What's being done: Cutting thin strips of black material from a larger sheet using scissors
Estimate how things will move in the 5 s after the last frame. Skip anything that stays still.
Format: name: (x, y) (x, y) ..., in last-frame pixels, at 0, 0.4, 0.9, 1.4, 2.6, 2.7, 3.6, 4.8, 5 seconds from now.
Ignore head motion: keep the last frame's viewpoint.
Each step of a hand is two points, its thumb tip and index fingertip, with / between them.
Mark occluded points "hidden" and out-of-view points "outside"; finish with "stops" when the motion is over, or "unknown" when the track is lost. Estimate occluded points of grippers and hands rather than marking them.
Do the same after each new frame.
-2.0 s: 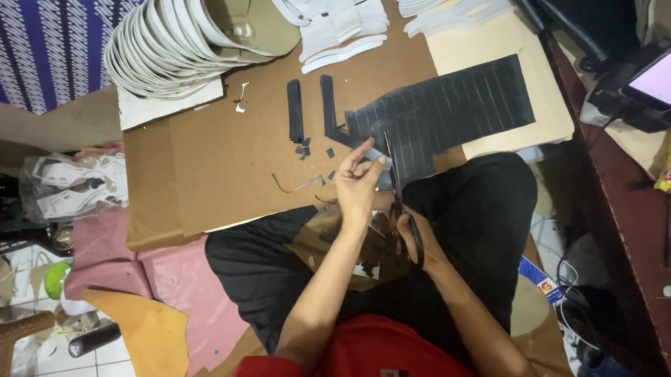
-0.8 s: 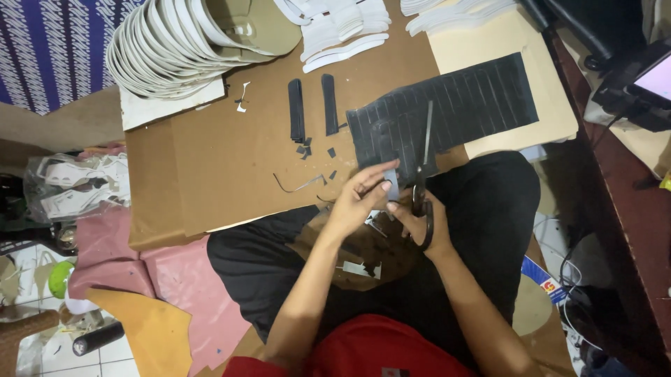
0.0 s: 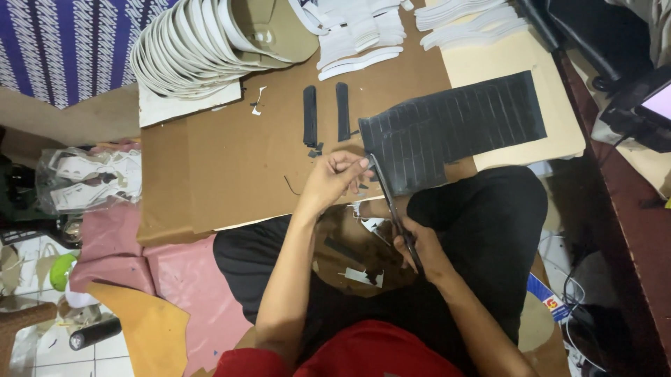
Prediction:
large black scissors: (394, 213) (394, 214) (393, 215) (415, 195) (417, 195) (415, 195) (427, 189) (442, 191) (469, 182)
small black lined sheet: (417, 158) (417, 158) (417, 158) (417, 158) (417, 158) (417, 158) (417, 158) (403, 154) (410, 168)
thin black strip: (362, 168) (360, 171) (358, 175) (380, 198) (389, 220) (384, 225) (305, 105) (304, 112) (304, 112)
left hand: (366, 163)/(367, 164) (368, 165)/(368, 165) (365, 166)/(365, 167) (378, 178)/(376, 175) (395, 224)/(392, 218) (382, 213)/(383, 207) (314, 113)/(303, 103) (379, 122)/(373, 111) (383, 138)/(376, 118)
right hand: (390, 230)/(396, 239) (389, 234)/(395, 242) (388, 235)/(398, 248) (380, 227)/(397, 209) (380, 222)/(398, 214) (379, 225)/(400, 217) (395, 218)/(414, 214) (410, 203)/(423, 203) (415, 185)/(431, 188)

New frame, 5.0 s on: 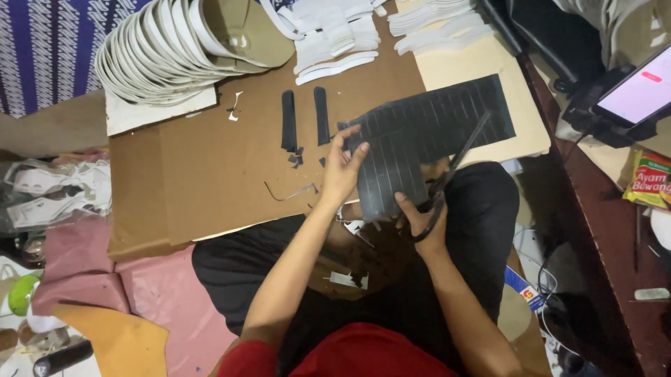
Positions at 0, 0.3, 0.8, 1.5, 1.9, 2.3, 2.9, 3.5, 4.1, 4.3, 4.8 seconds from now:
large black scissors: (446, 183) (458, 184) (389, 215) (390, 206) stops
small black lined sheet: (390, 173) (403, 167) (373, 101) (386, 130) (389, 133) (388, 133) (398, 138) (399, 138) (404, 151) (402, 150) (398, 155)
left hand: (363, 146)/(356, 127) (381, 198)/(379, 167) (366, 155)/(359, 113) (375, 174)/(376, 134) (379, 175)/(379, 135) (378, 175)/(378, 134) (376, 175)/(373, 139) (380, 176)/(377, 137) (381, 174)/(372, 137) (381, 174)/(372, 136) (375, 171)/(365, 139)
right hand: (396, 189)/(412, 191) (410, 186)/(425, 190) (383, 240)/(380, 237) (390, 224)/(382, 234) (389, 221)/(386, 238) (387, 221)/(387, 242) (392, 222)/(385, 238) (385, 222)/(387, 244) (386, 216)/(384, 233) (388, 214)/(388, 240) (383, 214)/(384, 236)

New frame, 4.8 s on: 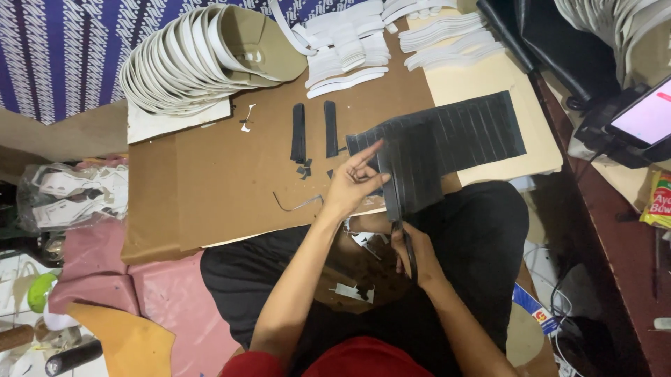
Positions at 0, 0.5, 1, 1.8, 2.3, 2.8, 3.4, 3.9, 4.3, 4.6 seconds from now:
large black scissors: (402, 220) (403, 219) (402, 220) (397, 216) (384, 229) (385, 228) (411, 210) (428, 199) (399, 216) (391, 220)
thin black strip: (388, 178) (388, 182) (387, 182) (350, 188) (339, 182) (340, 183) (378, 220) (371, 200) (365, 206) (369, 206)
left hand: (387, 182)/(379, 150) (387, 184)/(379, 151) (386, 184)/(376, 154) (364, 167)/(371, 157) (353, 186)/(355, 196) (358, 186)/(360, 197) (383, 229)/(380, 221) (365, 188)/(358, 173) (366, 174)/(370, 180) (372, 179)/(378, 186)
right hand: (394, 226)/(393, 248) (396, 216)/(393, 242) (391, 218)/(396, 245) (392, 228)/(390, 243) (384, 252)/(387, 256) (382, 252)/(392, 259) (394, 226)/(395, 236) (389, 228)/(401, 221) (390, 226)/(382, 238) (389, 230)/(380, 230)

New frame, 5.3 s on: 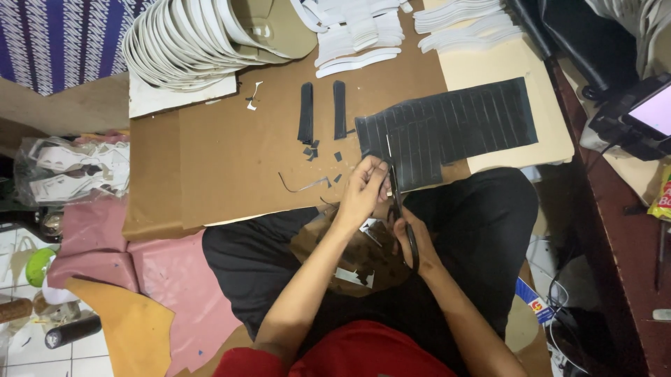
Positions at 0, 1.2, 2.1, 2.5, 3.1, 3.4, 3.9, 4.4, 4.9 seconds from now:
large black scissors: (398, 204) (396, 210) (391, 211) (406, 209) (422, 186) (397, 209) (395, 213) (396, 214) (419, 193)
thin black strip: (377, 186) (369, 170) (357, 171) (349, 173) (387, 201) (371, 188) (374, 187) (370, 189) (383, 201)
left hand: (382, 166)/(390, 173) (378, 170)/(383, 173) (367, 180)/(366, 184) (365, 159)/(370, 161) (387, 179)/(382, 179) (370, 169)/(368, 168) (370, 168)/(368, 167) (369, 168)/(366, 166) (379, 173)/(380, 170)
right hand: (403, 219)/(385, 225) (398, 220)/(395, 242) (405, 224)/(394, 245) (405, 226)/(407, 236) (393, 211)/(401, 203) (396, 226)/(390, 229) (390, 233)/(393, 242) (394, 237)/(400, 249) (390, 224)/(396, 216)

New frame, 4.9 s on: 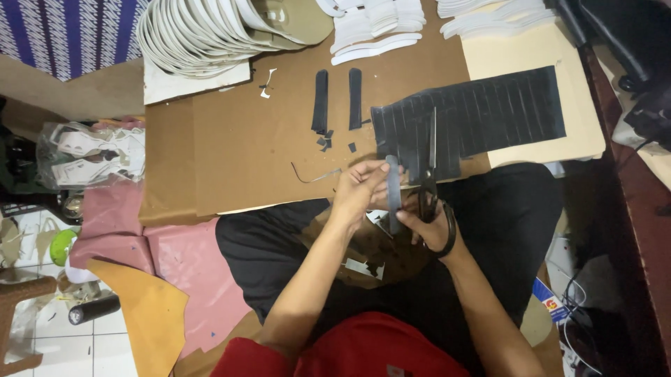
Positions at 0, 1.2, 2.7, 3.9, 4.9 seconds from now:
large black scissors: (431, 185) (432, 188) (475, 182) (439, 190) (410, 193)
small black lined sheet: (436, 145) (436, 145) (436, 145) (431, 137) (421, 121)
thin black strip: (393, 193) (373, 172) (355, 86) (354, 97) (354, 97)
left hand: (390, 164)/(391, 161) (367, 169)/(366, 161) (386, 101)/(381, 86) (414, 139)/(416, 127) (402, 150)/(400, 119)
right hand: (399, 216)/(406, 208) (399, 211)/(407, 203) (441, 189)/(440, 193) (419, 190)/(419, 203) (408, 203)/(400, 227)

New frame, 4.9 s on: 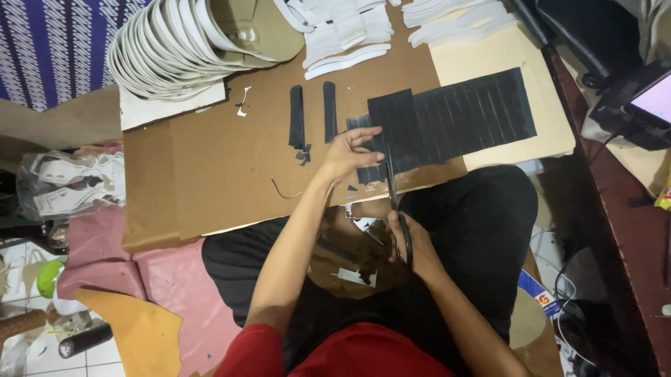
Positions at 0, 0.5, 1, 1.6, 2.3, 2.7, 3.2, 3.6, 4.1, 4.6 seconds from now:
small black lined sheet: (396, 131) (396, 135) (397, 135) (399, 144) (397, 145) (399, 154) (397, 156) (395, 163) stops
left hand: (383, 159)/(379, 130) (382, 166)/(378, 137) (385, 167)/(379, 138) (384, 175)/(376, 147) (382, 166)/(372, 139) (383, 172)/(373, 144) (378, 163)/(368, 136) (377, 169)/(367, 141) stops
right hand: (393, 211)/(388, 235) (395, 211)/(391, 239) (392, 213)/(394, 245) (391, 213)/(390, 242) (387, 214)/(389, 244) (389, 206)/(387, 236) (385, 209)/(386, 239) (388, 200)/(387, 232) (384, 198)/(386, 230) (382, 197)/(385, 229)

